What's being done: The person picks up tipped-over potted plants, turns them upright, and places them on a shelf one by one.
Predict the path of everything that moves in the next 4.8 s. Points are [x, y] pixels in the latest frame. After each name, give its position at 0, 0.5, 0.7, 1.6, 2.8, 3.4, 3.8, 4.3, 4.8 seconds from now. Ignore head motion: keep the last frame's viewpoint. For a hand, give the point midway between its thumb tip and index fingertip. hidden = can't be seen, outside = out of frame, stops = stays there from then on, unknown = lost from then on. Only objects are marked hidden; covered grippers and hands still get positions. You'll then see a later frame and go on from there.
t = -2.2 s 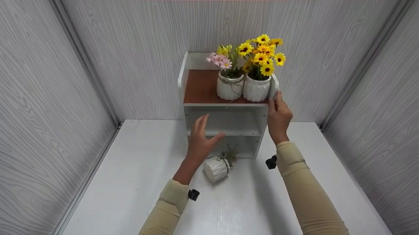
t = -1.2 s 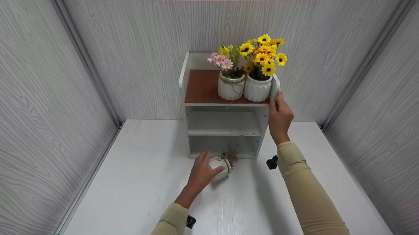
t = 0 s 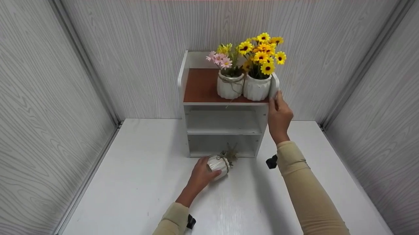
white pot with pink flowers: [219, 166] [218, 166] [217, 167] [209, 167] [204, 170] [203, 171] [205, 171] [209, 171] [212, 172]
left hand: [213, 160] [212, 160] [211, 160] [202, 162] [196, 167] [193, 168] [196, 168] [200, 168] [205, 171]

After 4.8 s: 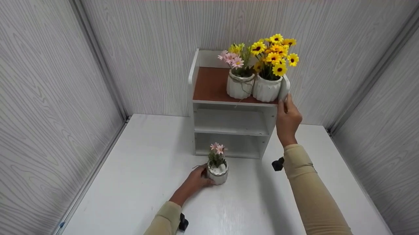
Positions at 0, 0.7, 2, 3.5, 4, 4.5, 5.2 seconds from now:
white pot with pink flowers: [217, 170] [217, 171] [218, 170] [222, 168] [220, 167] [218, 159] [215, 137]
left hand: [210, 169] [202, 172] [214, 163] [220, 161] [219, 160] [216, 152] [212, 130]

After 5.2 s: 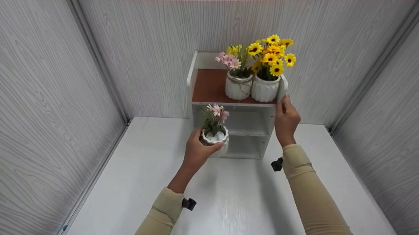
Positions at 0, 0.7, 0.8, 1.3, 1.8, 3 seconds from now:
white pot with pink flowers: [215, 138] [211, 113] [210, 110] [210, 96] [212, 90] [211, 81]
left hand: [212, 131] [207, 105] [206, 101] [207, 87] [209, 81] [208, 71]

